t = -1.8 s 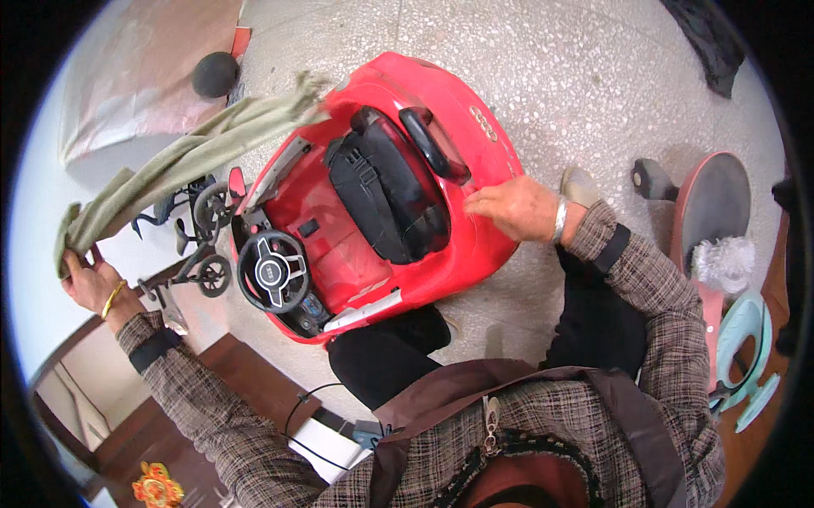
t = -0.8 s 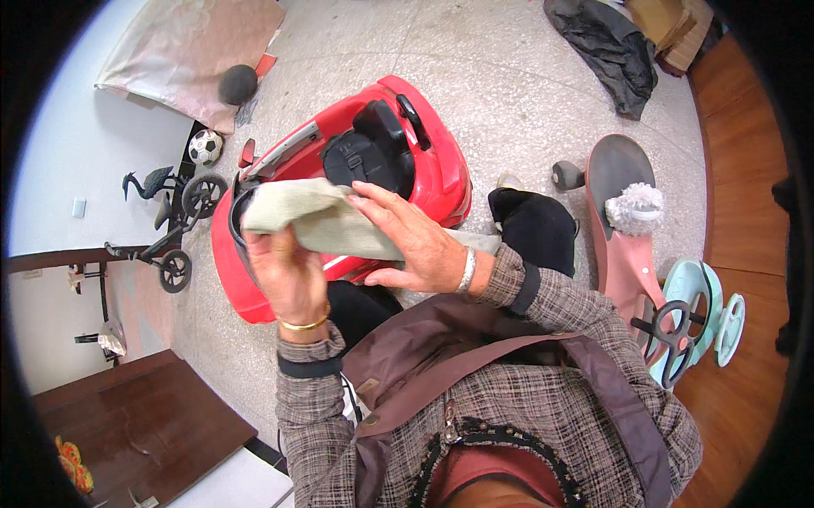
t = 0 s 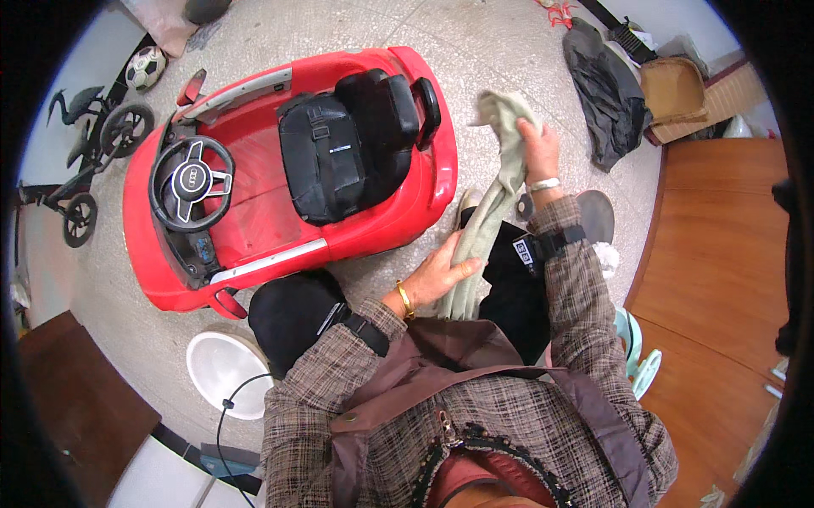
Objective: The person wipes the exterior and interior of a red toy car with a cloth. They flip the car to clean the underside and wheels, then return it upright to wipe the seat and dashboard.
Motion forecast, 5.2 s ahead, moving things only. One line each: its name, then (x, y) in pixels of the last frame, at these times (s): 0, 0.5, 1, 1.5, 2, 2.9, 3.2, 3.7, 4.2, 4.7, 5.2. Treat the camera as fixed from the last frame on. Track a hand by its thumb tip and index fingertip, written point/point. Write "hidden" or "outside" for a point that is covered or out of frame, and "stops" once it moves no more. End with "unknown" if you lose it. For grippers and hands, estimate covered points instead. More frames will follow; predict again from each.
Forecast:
light green cloth: (499, 190) (460, 213) (444, 234) (441, 236) (425, 260) (422, 259) (425, 236) (445, 172) (444, 172) (449, 179) (446, 181)
left hand: (479, 263)/(475, 235) (469, 265)/(452, 244) (466, 272)/(449, 262) (457, 270)/(440, 258) (450, 300)/(439, 293) (427, 273)/(425, 266) (428, 252)/(438, 242) (460, 216)/(456, 189) (449, 211)/(447, 192) stops
right hand: (519, 121)/(514, 116) (441, 152)/(433, 118) (434, 184)/(429, 166) (426, 185)/(434, 165) (422, 218)/(428, 194) (418, 205)/(425, 184) (435, 200)/(431, 187) (451, 121)/(446, 102) (423, 127)/(413, 114) (417, 141)/(415, 131) (413, 138)/(417, 128)

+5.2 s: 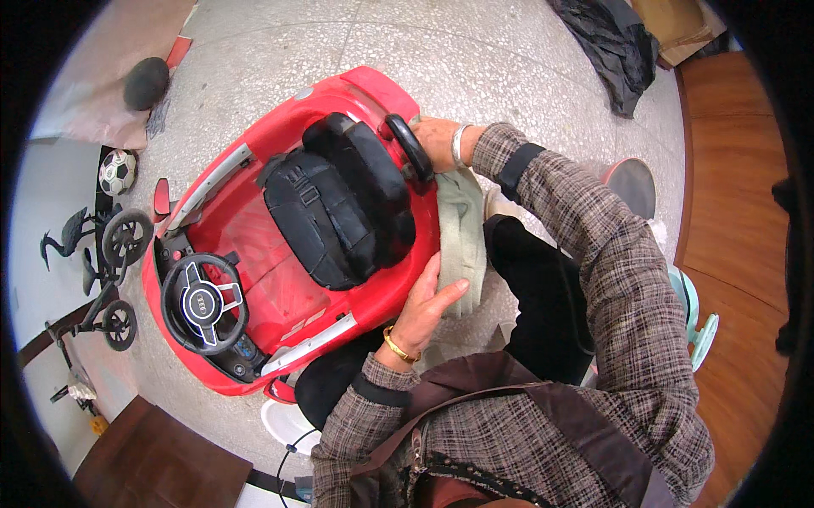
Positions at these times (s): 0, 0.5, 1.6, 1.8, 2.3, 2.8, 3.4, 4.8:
light green cloth: (460, 222) (487, 200) (449, 213) (448, 218) (430, 249) (410, 268) (364, 315) (439, 136)
left hand: (465, 282)/(463, 248) (483, 298)/(477, 256) (465, 274)/(459, 246) (470, 284)/(464, 256) (395, 301)/(405, 292) (385, 309)/(390, 292) (355, 328)/(343, 303) (292, 326)/(295, 337)
right hand: (410, 171)/(410, 156) (470, 114)/(460, 105) (438, 140)/(430, 132) (424, 163)/(422, 137) (414, 168)/(425, 133) (417, 165)/(442, 142) (362, 324)/(349, 293) (446, 143)/(444, 120)

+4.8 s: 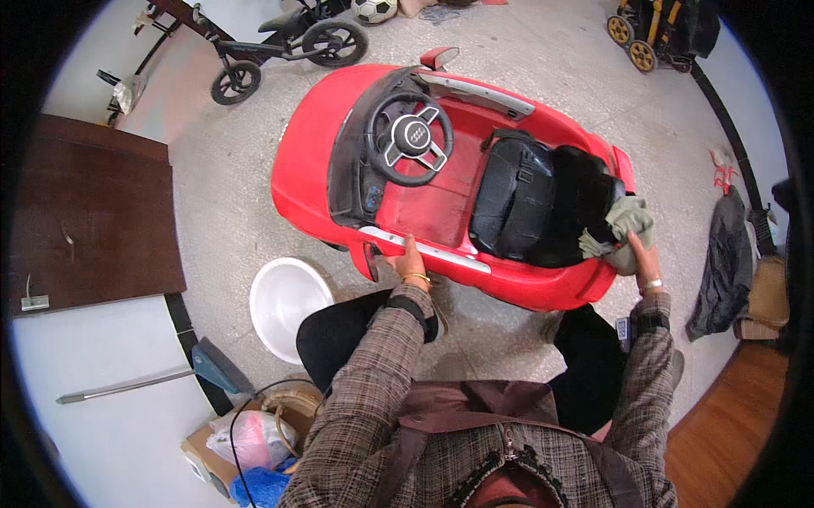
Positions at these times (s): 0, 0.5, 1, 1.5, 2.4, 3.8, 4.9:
light green cloth: (626, 229) (627, 240) (601, 260) (558, 260) (595, 274) (566, 209) (590, 193)
red ride-on toy car: (460, 184) (452, 192) (454, 178) (445, 178) stops
left hand: (407, 231)/(388, 242) (408, 233)/(386, 244) (381, 202)/(362, 203) (386, 198)/(360, 187) (551, 217)/(555, 183) (554, 228)/(558, 192) (560, 242)/(564, 203)
right hand: (630, 235)/(632, 224) (626, 253)/(626, 240) (596, 276)/(598, 262) (556, 278)/(564, 261) (595, 273)/(590, 271) (567, 212)/(568, 208) (588, 196)/(593, 192)

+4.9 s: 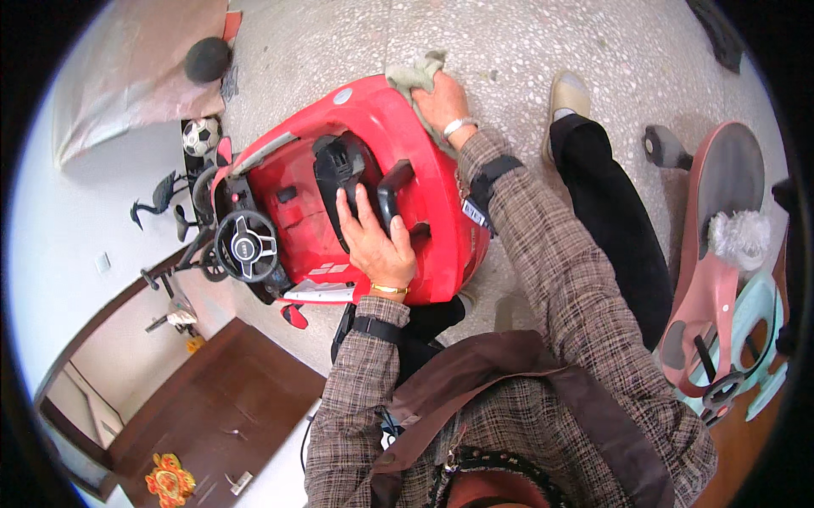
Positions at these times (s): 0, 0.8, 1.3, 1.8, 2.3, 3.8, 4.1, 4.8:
light green cloth: (417, 84) (403, 110) (378, 108) (368, 116) (406, 138) (406, 127) (522, 169) (515, 151)
left hand: (398, 216)/(358, 187) (415, 209)/(370, 180) (400, 237)/(350, 197) (402, 241)/(354, 198) (407, 242)/(354, 196) (316, 236)/(319, 218) (373, 230)/(371, 208) (401, 201)/(393, 196)
right hand: (417, 92)/(423, 74) (424, 124)/(413, 106) (404, 129)/(388, 104) (395, 113)/(390, 108) (406, 153)/(418, 141) (412, 138)/(402, 111) (514, 158)/(520, 127) (508, 146)/(515, 119)

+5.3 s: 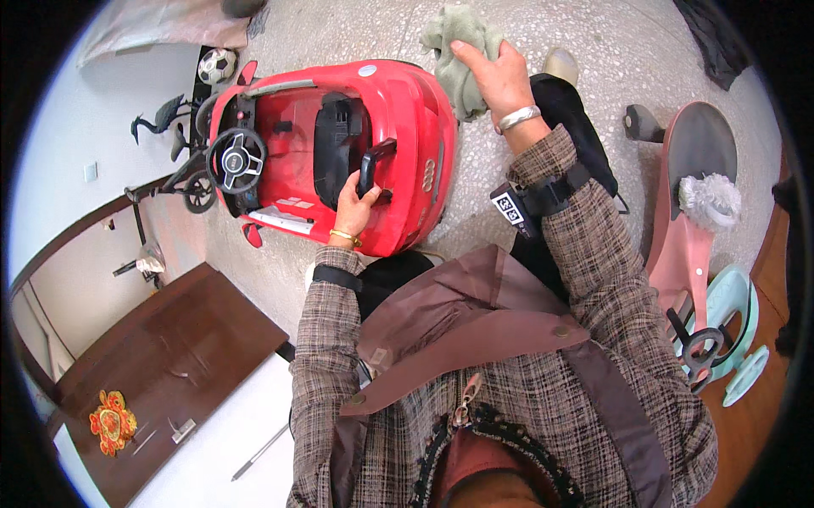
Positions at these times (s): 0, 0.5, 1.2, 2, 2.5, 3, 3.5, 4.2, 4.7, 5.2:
light green cloth: (459, 57) (402, 110) (371, 168) (330, 224) (400, 242) (434, 205) (467, 233) (461, 214) (420, 206) (432, 173)
left hand: (378, 186)/(369, 171) (368, 215)/(358, 194) (381, 201)/(365, 189) (301, 270)/(300, 249) (373, 288)/(382, 263) (444, 229)/(436, 209) (454, 212)/(449, 195) (455, 201)/(450, 189) (434, 213)/(427, 196) (388, 229)/(384, 199)
right hand: (453, 46)/(464, 37) (386, 115)/(391, 95) (377, 167)/(381, 157) (409, 170)/(405, 146) (460, 182)/(453, 180) (419, 163)/(415, 167) (417, 199)/(413, 189) (415, 179)/(389, 169) (416, 206)/(399, 187) (420, 138)/(420, 132)

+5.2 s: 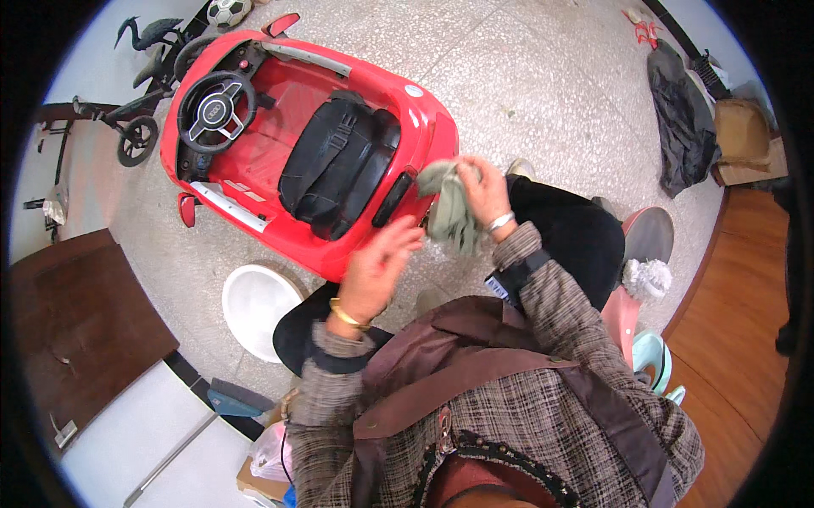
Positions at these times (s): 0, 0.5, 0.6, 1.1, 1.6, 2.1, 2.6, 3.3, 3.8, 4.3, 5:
light green cloth: (449, 206) (451, 119) (445, 115) (443, 105) (434, 89) (366, 75) (373, 77) (402, 67) (399, 69) (395, 65) (402, 57)
left hand: (404, 247)/(404, 215) (405, 222)/(398, 191) (406, 224)/(402, 191) (403, 224)/(401, 193) (399, 226)/(399, 195) (401, 224)/(402, 196) (400, 214)/(405, 194) (405, 217)/(407, 193) (406, 216)/(409, 194) (408, 216)/(411, 194) (421, 215)/(422, 197)
right hand: (454, 169)/(452, 163) (434, 167)/(434, 161) (440, 151)/(442, 145) (450, 107)/(444, 106) (436, 88)/(438, 87) (382, 86)/(374, 82) (383, 84)/(377, 82) (396, 110)/(400, 105) (395, 108)/(399, 104) (377, 110)/(386, 102) (347, 89)/(351, 85)

